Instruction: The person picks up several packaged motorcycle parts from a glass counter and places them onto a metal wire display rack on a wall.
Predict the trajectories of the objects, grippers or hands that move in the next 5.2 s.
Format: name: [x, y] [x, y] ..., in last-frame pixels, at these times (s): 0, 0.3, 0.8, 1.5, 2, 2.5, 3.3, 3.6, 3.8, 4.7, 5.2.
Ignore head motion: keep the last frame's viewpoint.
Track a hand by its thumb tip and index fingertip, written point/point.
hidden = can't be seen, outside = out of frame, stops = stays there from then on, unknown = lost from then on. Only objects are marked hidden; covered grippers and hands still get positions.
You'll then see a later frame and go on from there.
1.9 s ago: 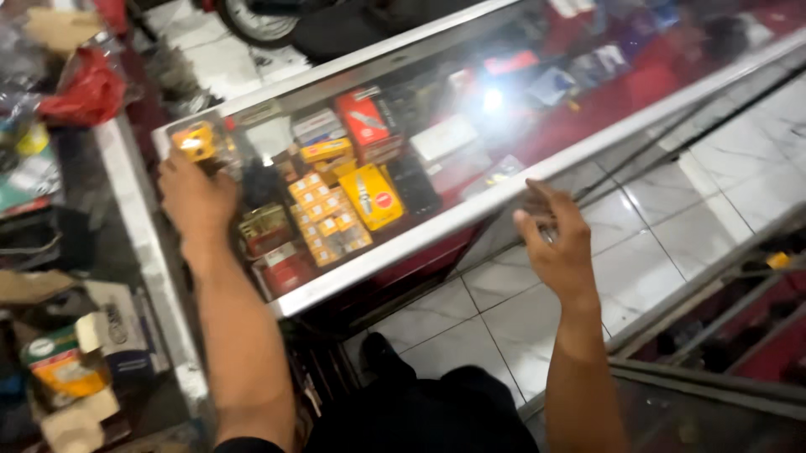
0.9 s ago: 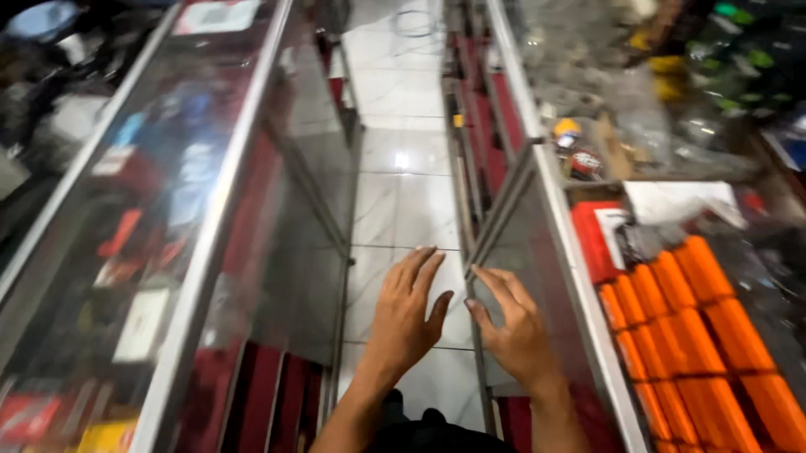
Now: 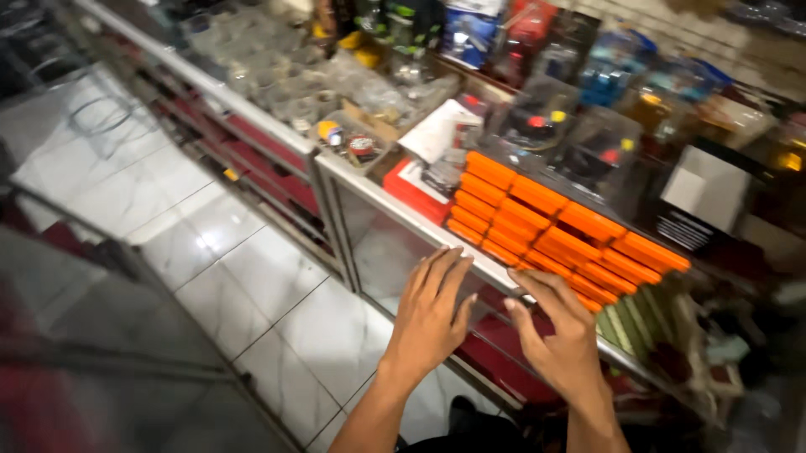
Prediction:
yellow part in clear blister pack: [788, 151] [788, 151] [788, 151] hidden hidden outside [799, 258] [580, 279] [478, 311] [323, 372] [326, 384]
left hand: [472, 299]/[469, 257] [561, 288]/[572, 244] [804, 218]/outside outside outside outside [744, 289]/[776, 192] [555, 345]/[552, 244] [476, 369]/[455, 286] [349, 405]/[299, 353] [353, 408]/[290, 380]
right hand: [511, 301]/[514, 272] [635, 302]/[647, 278] outside [753, 152]/[786, 163] [776, 157]/outside [777, 215]/outside [762, 286]/outside [573, 303]/[589, 235] [488, 329]/[511, 241] [353, 403]/[312, 340] [355, 397]/[309, 358]

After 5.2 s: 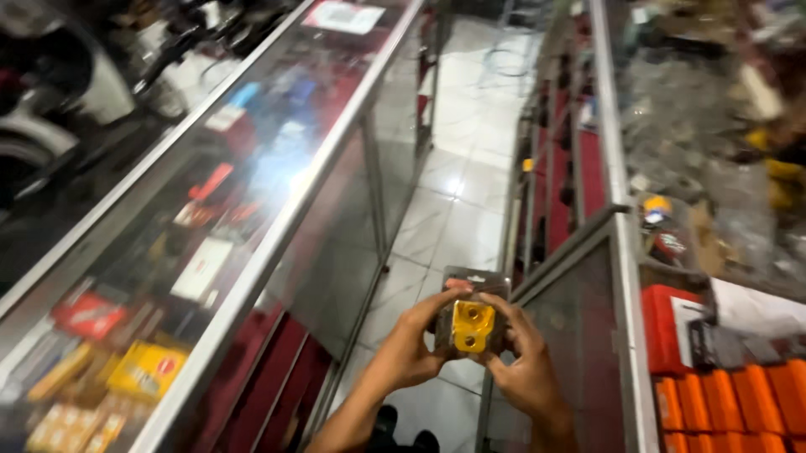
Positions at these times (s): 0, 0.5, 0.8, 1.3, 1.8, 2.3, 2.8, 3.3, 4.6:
yellow part in clear blister pack: [472, 318] [369, 322] [262, 328] [88, 386] outside outside outside outside hidden
left hand: [467, 350]/[467, 287] [367, 365]/[346, 297] [260, 374]/[224, 309] [93, 433]/[23, 396] outside outside outside outside [499, 339]/[500, 300]
right hand: [468, 349]/[481, 295] [382, 354]/[376, 292] [287, 359]/[268, 299] [133, 408]/[91, 351] outside outside outside outside [508, 357]/[523, 318]

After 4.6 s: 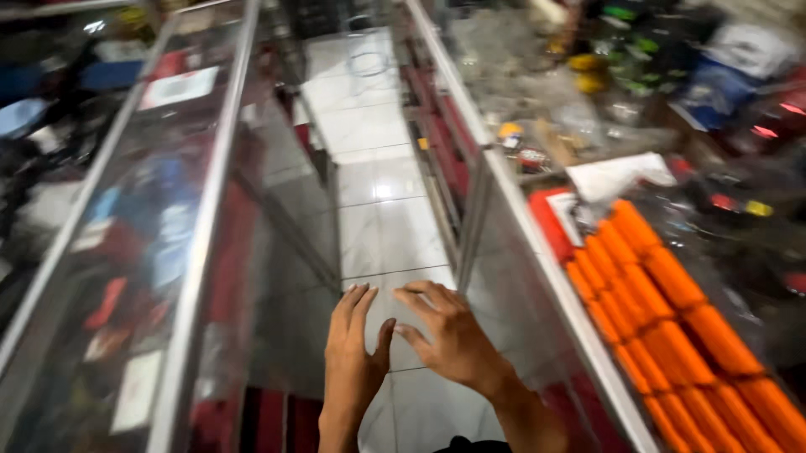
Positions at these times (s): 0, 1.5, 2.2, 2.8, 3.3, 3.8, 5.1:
gold part on cream checkered ERC card: hidden outside outside outside outside outside [574, 270]
left hand: [390, 320]/[372, 288] [714, 313]/[768, 300] outside outside outside outside [554, 302]/[551, 266]
right hand: [400, 331]/[397, 292] outside outside outside outside outside [569, 304]/[634, 260]

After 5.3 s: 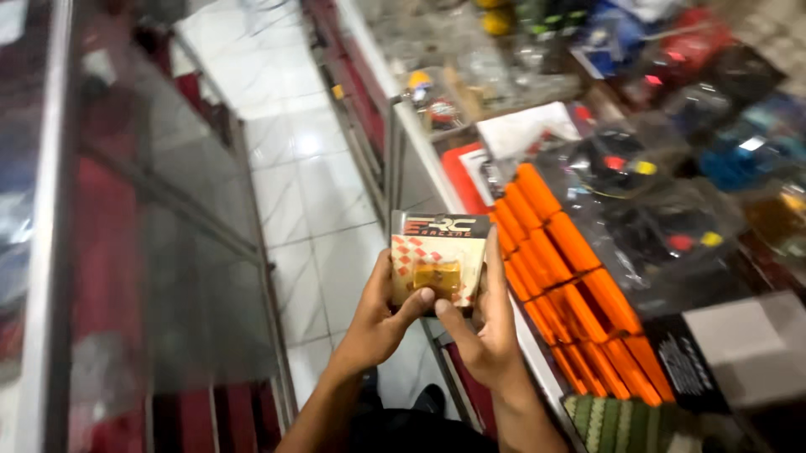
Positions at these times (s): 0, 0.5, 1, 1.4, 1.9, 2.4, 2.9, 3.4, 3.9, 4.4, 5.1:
gold part on cream checkered ERC card: [438, 263] [314, 316] [98, 396] outside outside outside outside outside outside outside outside
left hand: [429, 292]/[420, 252] [332, 349]/[298, 291] [157, 425]/[80, 367] outside outside outside outside outside outside outside outside
right hand: [442, 303]/[493, 229] [336, 338]/[338, 275] [155, 411]/[136, 332] outside outside outside outside outside outside outside outside

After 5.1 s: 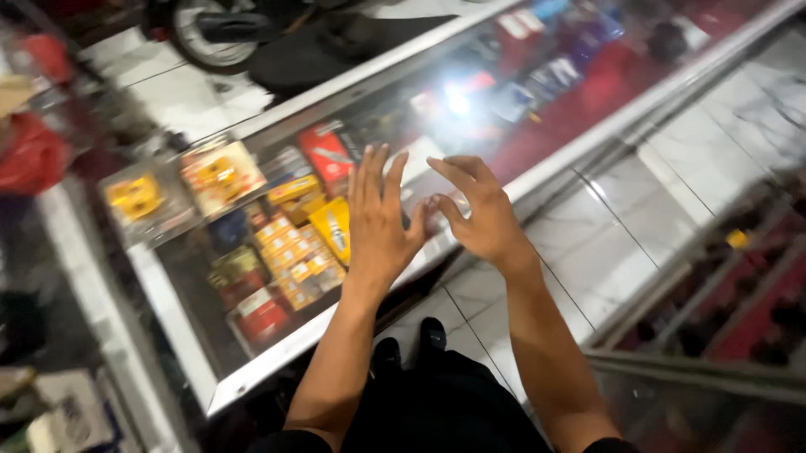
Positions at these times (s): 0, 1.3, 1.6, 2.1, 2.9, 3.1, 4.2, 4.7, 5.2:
left hand: [423, 202]/[403, 153] outside outside outside unknown
right hand: [435, 198]/[430, 158] outside outside unknown

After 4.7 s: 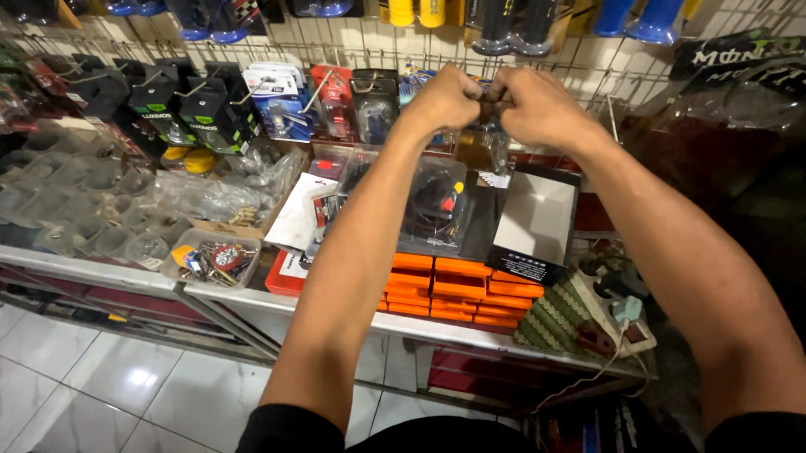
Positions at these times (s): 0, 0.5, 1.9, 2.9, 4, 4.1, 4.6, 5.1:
gold part in bag with blue header: [485, 132] [483, 132] [314, 362] outside outside outside hidden hidden
left hand: [471, 109]/[471, 114] [498, 101]/[486, 106] [336, 377]/[314, 357] outside unknown
right hand: [516, 111]/[497, 99] [517, 97]/[506, 86] [348, 376]/[326, 318] outside unknown

